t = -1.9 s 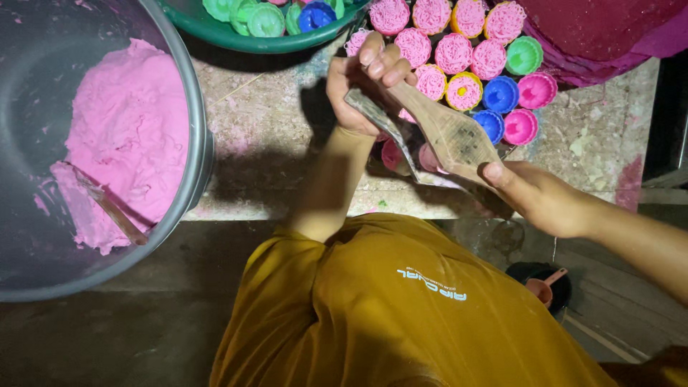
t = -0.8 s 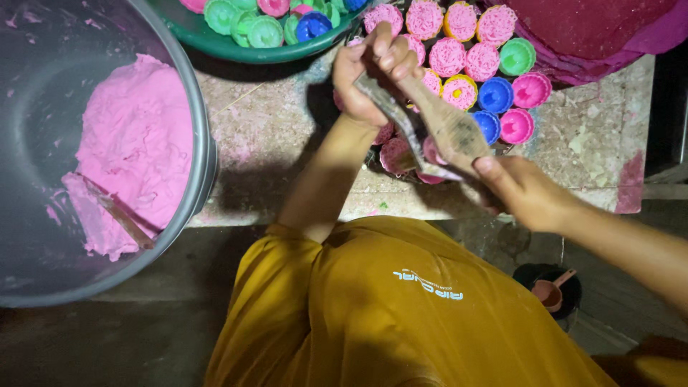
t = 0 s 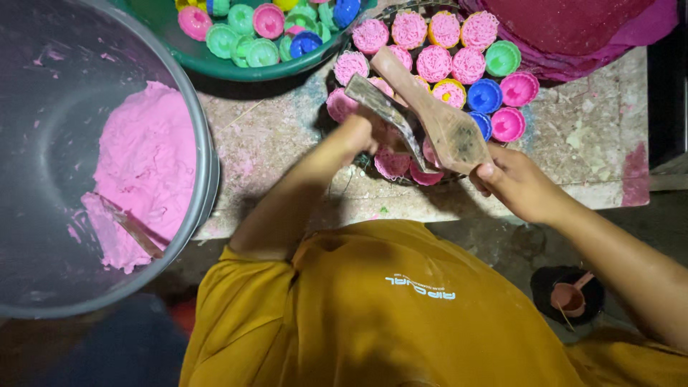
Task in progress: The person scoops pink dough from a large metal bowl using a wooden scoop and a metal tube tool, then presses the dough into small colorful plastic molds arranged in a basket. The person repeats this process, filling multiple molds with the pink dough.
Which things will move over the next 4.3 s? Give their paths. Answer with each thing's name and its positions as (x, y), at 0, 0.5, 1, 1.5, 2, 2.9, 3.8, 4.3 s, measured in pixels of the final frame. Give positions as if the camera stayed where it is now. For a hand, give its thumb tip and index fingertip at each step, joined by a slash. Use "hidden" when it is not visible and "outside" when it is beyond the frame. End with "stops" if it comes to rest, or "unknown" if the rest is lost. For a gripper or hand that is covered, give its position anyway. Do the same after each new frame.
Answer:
wooden dough press with metal tube: (435, 131) (482, 113) (475, 110) (465, 101) (467, 99) (496, 95) (451, 153) (411, 163)
left hand: (387, 94)/(404, 113) (402, 159)/(397, 90) (396, 19)/(414, 47) (392, 21)/(403, 46) (399, 17)/(409, 41) (428, 69)/(440, 88) (458, 201)/(476, 168) (428, 230)/(433, 184)
right hand: (480, 166)/(471, 178) (523, 148)/(491, 171) (521, 130)/(524, 169) (495, 124)/(499, 132) (503, 120)/(504, 134) (531, 123)/(518, 147) (453, 175)/(446, 218) (431, 178)/(423, 226)

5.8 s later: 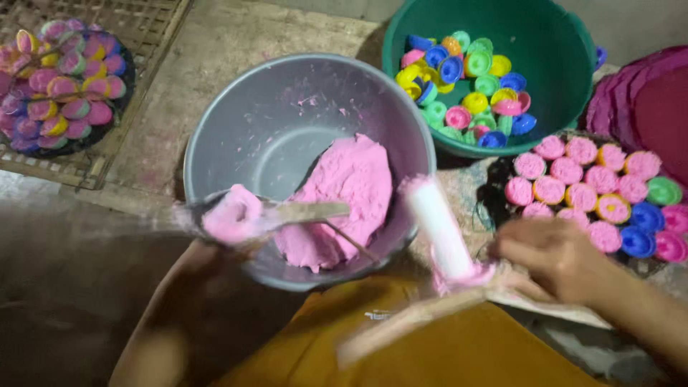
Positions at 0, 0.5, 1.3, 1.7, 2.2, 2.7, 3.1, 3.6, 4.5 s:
wooden dough press with metal tube: (323, 242) (367, 229) (363, 228) (333, 220) (342, 240) (235, 213) (214, 252) (193, 242) (265, 186)
left hand: (312, 286)/(332, 272) (350, 270)/(352, 266) (343, 267)/(354, 247) (334, 224)/(319, 175) (343, 232)/(327, 195) (264, 231)/(239, 222) (245, 252)/(234, 239) (220, 245)/(191, 237) (277, 200)/(307, 157)
right hand: (495, 281)/(502, 263) (430, 231)/(444, 207) (407, 243)/(413, 259) (503, 228)/(539, 208) (484, 189)/(492, 171) (454, 195)/(452, 181) (451, 164)/(446, 152) (387, 184)/(387, 169) (587, 213)/(569, 221)

